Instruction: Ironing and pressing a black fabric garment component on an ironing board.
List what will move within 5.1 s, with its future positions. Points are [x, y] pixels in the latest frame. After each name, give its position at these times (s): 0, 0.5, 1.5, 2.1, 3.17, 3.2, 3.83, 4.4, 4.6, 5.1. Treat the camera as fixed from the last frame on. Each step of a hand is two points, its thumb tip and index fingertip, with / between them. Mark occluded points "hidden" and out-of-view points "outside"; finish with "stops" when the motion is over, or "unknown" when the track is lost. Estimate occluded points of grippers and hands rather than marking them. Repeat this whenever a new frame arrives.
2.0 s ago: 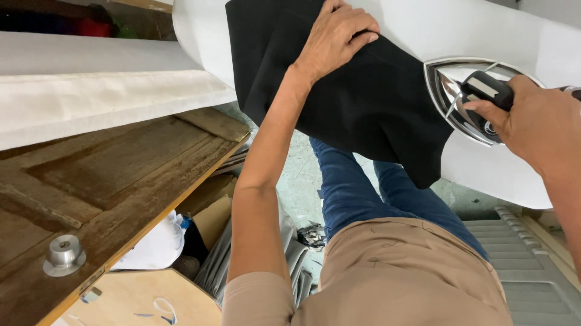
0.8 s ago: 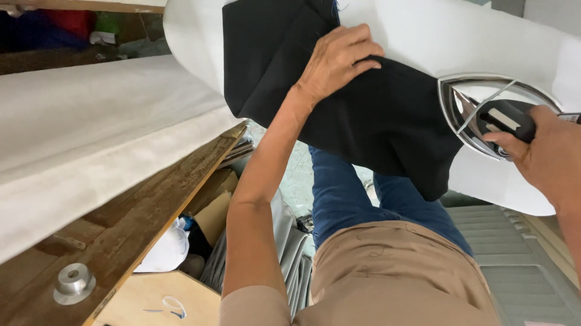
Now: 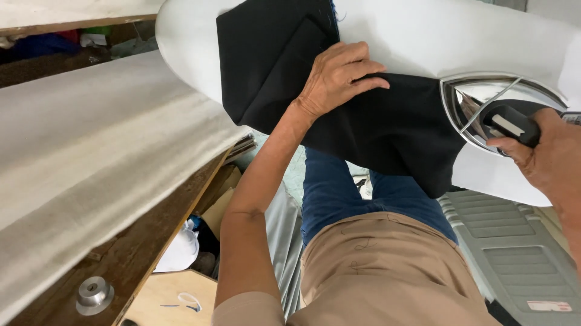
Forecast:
steam iron with black handle: [504, 114] [502, 114] [487, 104] [475, 92] [462, 81] stops
black fabric garment piece: [350, 116] [352, 111] [352, 106] [347, 107] [344, 105] [344, 104] [309, 89] [322, 92] [320, 92] [311, 90]
left hand: [389, 81]/[381, 67] [387, 60]/[380, 58] [384, 47]/[374, 55] [386, 47]/[378, 54] [339, 23]/[344, 12] [318, 20]/[320, 8] [157, 70]/[148, 70] [320, 33]/[317, 8] [321, 33]/[318, 12] [315, 25]/[313, 16]
right hand: [494, 141]/[538, 130] [489, 142]/[536, 134] [461, 126]/[515, 116] [452, 113]/[507, 99] [441, 92]/[496, 83] [441, 91]/[496, 82] [452, 98]/[496, 86] [458, 102]/[500, 89] [462, 103]/[501, 90] [454, 107]/[486, 84]

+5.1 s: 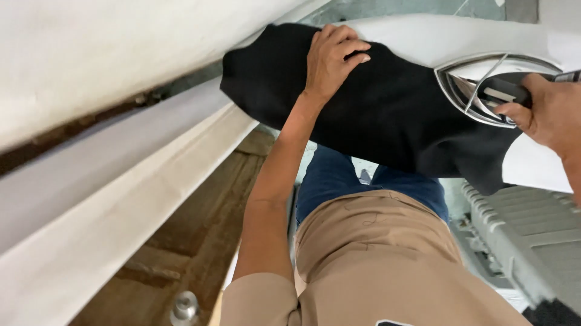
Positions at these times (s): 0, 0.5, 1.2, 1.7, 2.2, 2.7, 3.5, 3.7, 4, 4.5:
steam iron with black handle: [499, 90] [500, 85] [499, 85] [504, 84] [502, 86] [488, 70] [452, 66] [465, 74] [451, 63] [438, 63]
black fabric garment piece: [368, 109] [380, 104] [379, 106] [384, 109] [382, 108] [382, 104] [373, 108] [373, 107] [370, 108] [370, 115]
left hand: [369, 55]/[368, 48] [370, 55]/[366, 58] [366, 58]/[369, 43] [368, 61]/[375, 44] [365, 56]/[368, 40] [353, 49]/[360, 37] [353, 49]/[358, 37] [355, 50]/[358, 37] [353, 47]/[354, 35] [342, 44]/[343, 31]
right hand: [496, 110]/[523, 86] [494, 109]/[532, 94] [494, 109]/[531, 95] [499, 105]/[533, 96] [495, 106]/[535, 93] [470, 85]/[518, 83] [424, 91]/[475, 76] [442, 96]/[490, 81] [423, 84]/[472, 71] [408, 80]/[459, 67]

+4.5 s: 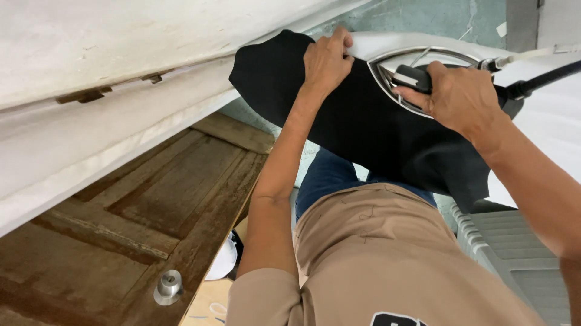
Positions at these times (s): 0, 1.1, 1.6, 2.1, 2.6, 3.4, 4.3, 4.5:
steam iron with black handle: [427, 81] [424, 75] [432, 76] [437, 102] [495, 115] outside [555, 164] [543, 157]
black fabric garment piece: [363, 122] [360, 118] [367, 125] [377, 126] [396, 137] [408, 130] [455, 163] [445, 159]
left hand: [344, 55]/[345, 43] [335, 47]/[324, 37] [317, 57]/[317, 52] [487, 193]/[485, 192] [486, 180]/[494, 178] [559, 187]/[565, 185] [476, 127]/[468, 126] [466, 120]/[456, 122]
right hand: [398, 94]/[445, 87] [400, 84]/[442, 79] [400, 80]/[443, 73] [415, 87]/[459, 105] [472, 103]/[503, 91] outside [546, 186]/outside [533, 184]/[569, 162]

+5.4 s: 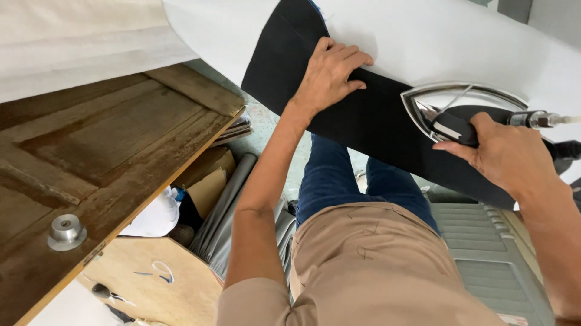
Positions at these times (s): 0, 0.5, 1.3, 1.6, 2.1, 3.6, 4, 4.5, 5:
steam iron with black handle: [464, 122] [466, 119] [464, 119] [465, 118] [451, 114] [429, 99] [432, 99] stops
black fabric garment piece: [374, 120] [374, 117] [369, 117] [370, 114] [364, 110] [344, 105] [345, 104] stops
left hand: [367, 86]/[366, 64] [363, 75]/[357, 63] [360, 79]/[359, 69] [366, 65]/[361, 60] [365, 57]/[354, 59] [341, 69]/[323, 54] [344, 70]/[329, 56] [343, 72]/[337, 60] [343, 52]/[336, 53]
right hand: [443, 151]/[487, 135] [446, 148]/[488, 133] [446, 148]/[490, 137] [446, 151]/[491, 138] [429, 147]/[475, 133] [405, 129]/[451, 116] [408, 132]/[451, 116] stops

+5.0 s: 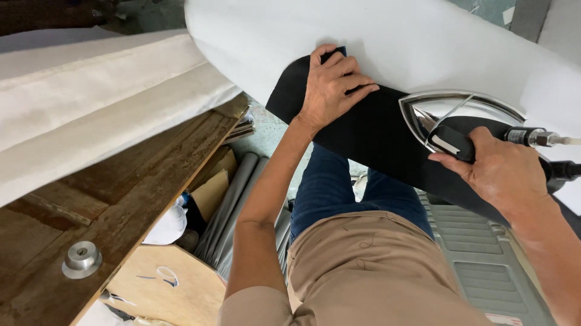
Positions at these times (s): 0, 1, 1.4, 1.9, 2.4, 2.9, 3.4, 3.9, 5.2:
steam iron with black handle: [463, 132] [443, 117] [446, 118] [449, 117] [448, 117] [451, 117] [452, 116] [450, 116] [411, 87]
black fabric garment piece: [379, 132] [364, 127] [360, 127] [364, 131] [364, 134] [362, 133] [364, 132] [365, 125] [390, 143]
left hand: [379, 83]/[370, 82] [311, 55]/[307, 58] [303, 58]/[301, 55] [308, 82]/[308, 70] [319, 71]/[319, 49] [313, 70]/[311, 50] [313, 66]/[311, 55] [314, 45]/[313, 45] [316, 31]/[319, 38]
right hand: [437, 162]/[482, 150] [418, 141]/[462, 127] [423, 142]/[466, 127] [426, 140]/[469, 125] [428, 141]/[468, 126] [433, 145]/[468, 123] [433, 140]/[473, 127] [430, 137]/[470, 124] [391, 96]/[441, 91]

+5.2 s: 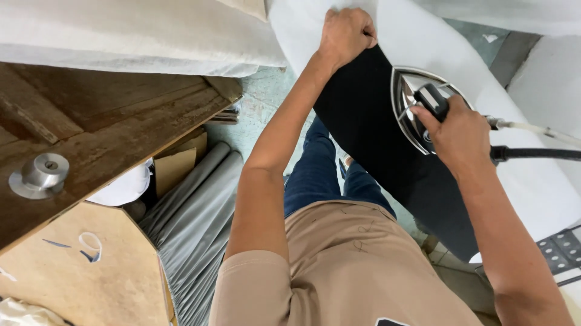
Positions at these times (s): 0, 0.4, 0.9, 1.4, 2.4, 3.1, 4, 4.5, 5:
steam iron with black handle: [433, 110] [435, 113] [425, 96] [428, 96] [417, 83] [419, 88] [419, 89] [398, 61] [396, 67]
left hand: [367, 39]/[370, 45] [367, 39]/[371, 44] [371, 39]/[372, 43] [369, 33]/[367, 35] [324, 86]/[305, 70] [367, 45]/[355, 36] [362, 42]/[354, 43] [330, 50]/[323, 34] [344, 114]/[343, 97]
right hand: [416, 112]/[453, 121] [417, 116]/[453, 121] [409, 93]/[442, 99] [415, 94]/[445, 103] [409, 71]/[442, 84] [409, 89]/[441, 91] [409, 91]/[441, 95] [383, 49]/[419, 53] [374, 30]/[398, 41]

